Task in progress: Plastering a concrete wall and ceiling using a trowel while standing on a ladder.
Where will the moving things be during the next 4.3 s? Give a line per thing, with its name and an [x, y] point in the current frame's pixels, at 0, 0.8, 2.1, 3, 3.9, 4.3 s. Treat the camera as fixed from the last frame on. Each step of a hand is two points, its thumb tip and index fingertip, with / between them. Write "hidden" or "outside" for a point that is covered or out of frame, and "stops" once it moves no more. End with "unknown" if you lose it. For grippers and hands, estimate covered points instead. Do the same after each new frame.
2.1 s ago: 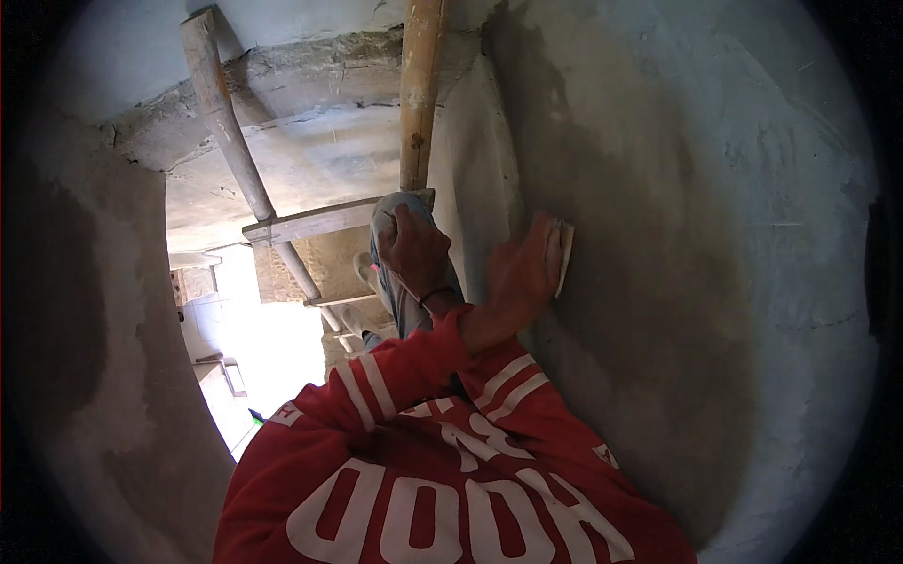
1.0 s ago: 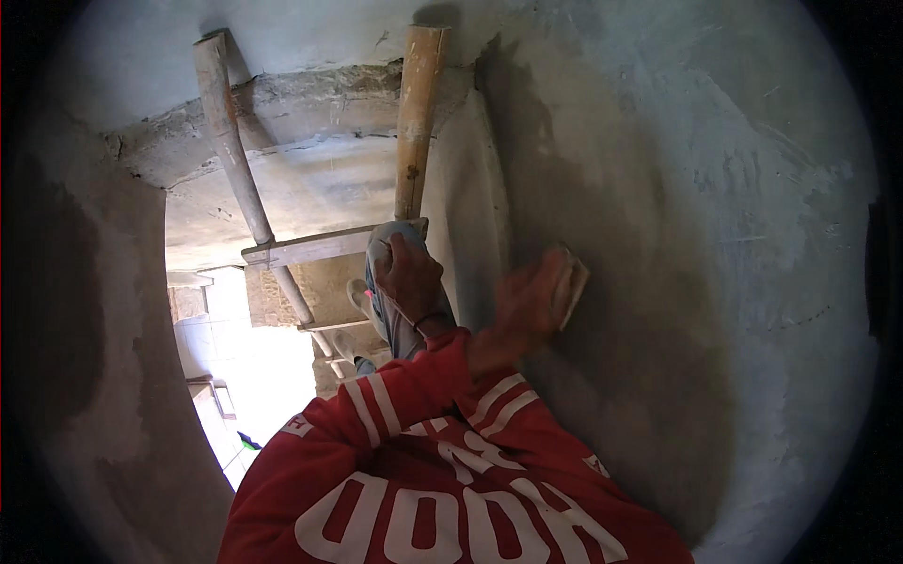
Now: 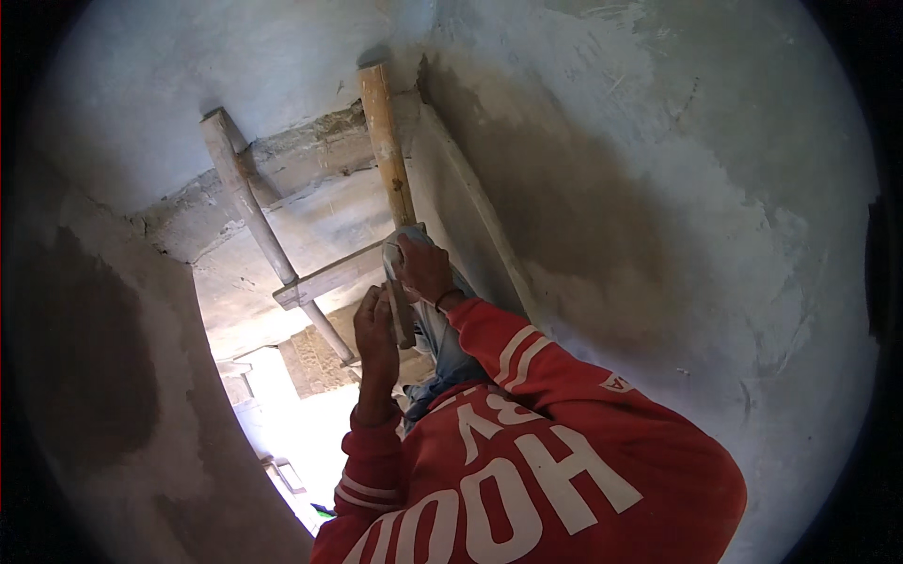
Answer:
small plastering trowel: [397, 310] [325, 344] [264, 432] [69, 423] [73, 452] [53, 406]
left hand: [376, 295]/[396, 290] [297, 337]/[313, 311] [247, 423]/[253, 411] unknown
right hand: [394, 258]/[403, 247] [328, 344]/[315, 341] [290, 460]/[248, 431] [71, 428]/[70, 414] [71, 447]/[76, 444] [47, 397]/[53, 391]

